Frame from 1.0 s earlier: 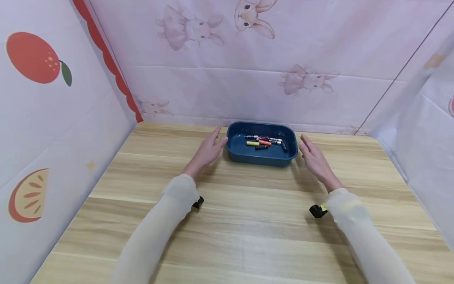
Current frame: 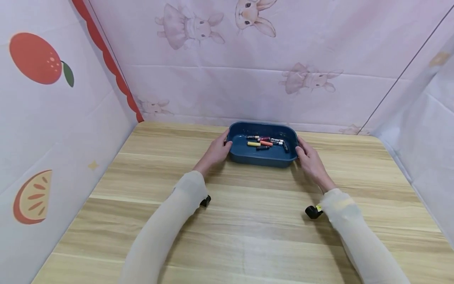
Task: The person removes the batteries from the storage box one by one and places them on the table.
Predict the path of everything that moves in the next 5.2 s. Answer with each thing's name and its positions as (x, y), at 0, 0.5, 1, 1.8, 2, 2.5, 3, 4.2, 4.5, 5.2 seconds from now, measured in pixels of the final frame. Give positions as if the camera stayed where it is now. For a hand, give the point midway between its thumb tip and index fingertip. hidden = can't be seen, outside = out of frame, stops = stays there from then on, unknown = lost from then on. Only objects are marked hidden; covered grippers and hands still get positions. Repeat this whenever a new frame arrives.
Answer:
blue plastic storage box: (262, 144) (262, 148) (260, 154) (256, 163) (255, 167) (253, 176) (249, 187) (234, 210) (233, 216) (233, 216)
left hand: (227, 134) (226, 137) (224, 143) (219, 154) (217, 158) (215, 168) (208, 179) (191, 203) (189, 209) (189, 210)
right hand: (294, 141) (293, 144) (291, 150) (287, 162) (287, 166) (287, 176) (283, 188) (272, 214) (271, 220) (264, 206)

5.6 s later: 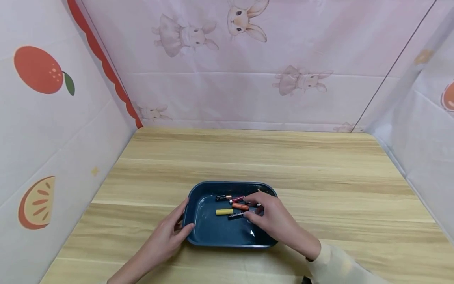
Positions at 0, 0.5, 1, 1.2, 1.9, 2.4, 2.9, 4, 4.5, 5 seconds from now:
black battery: (236, 215) (236, 215) (235, 216) (235, 216) (235, 215) (251, 182) (285, 151) (289, 167) (282, 173) (280, 174)
right hand: (240, 207) (234, 209) (233, 215) (234, 216) (233, 216) (250, 188) (281, 158) (285, 170) (278, 176) (276, 178)

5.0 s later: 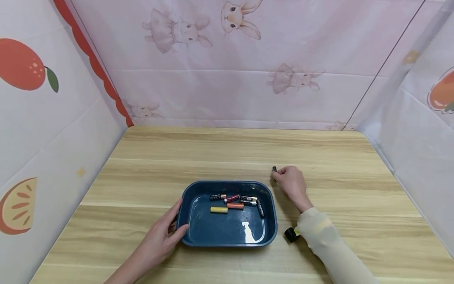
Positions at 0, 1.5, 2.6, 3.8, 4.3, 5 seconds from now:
orange battery: (236, 206) (236, 206) (236, 206) (233, 207) (233, 213) (238, 192)
right hand: (271, 176) (270, 175) (261, 161) (230, 205) (230, 212) (233, 195)

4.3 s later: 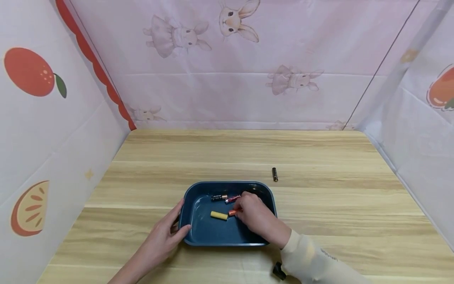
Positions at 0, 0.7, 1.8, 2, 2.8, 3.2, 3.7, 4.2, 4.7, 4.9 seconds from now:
orange battery: (234, 212) (238, 192) (297, 149) (297, 151) (288, 168) (284, 172) stops
right hand: (232, 212) (235, 195) (291, 150) (291, 152) (282, 169) (279, 175) stops

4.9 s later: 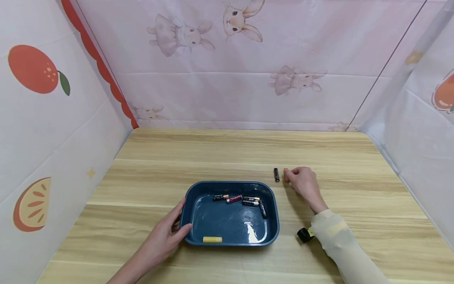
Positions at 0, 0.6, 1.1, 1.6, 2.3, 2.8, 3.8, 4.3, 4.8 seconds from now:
yellow battery: (212, 239) (212, 239) (212, 239) (212, 239) (212, 239) (211, 240) (230, 205) (260, 178) (286, 162)
right hand: (282, 175) (283, 170) (287, 159) (246, 176) (210, 231) (209, 239) (227, 207) (255, 180) (280, 165)

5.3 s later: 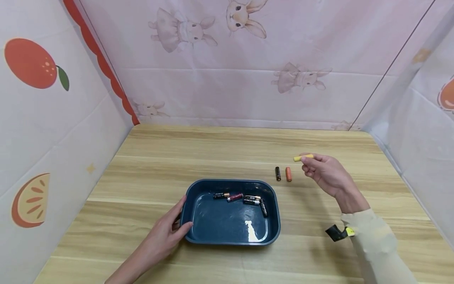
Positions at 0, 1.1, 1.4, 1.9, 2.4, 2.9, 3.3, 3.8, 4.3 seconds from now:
yellow battery: (304, 157) (300, 171) (299, 173) stops
right hand: (296, 158) (294, 171) (293, 174) (292, 176) (292, 175) (294, 172) (292, 159) (267, 165) (246, 195)

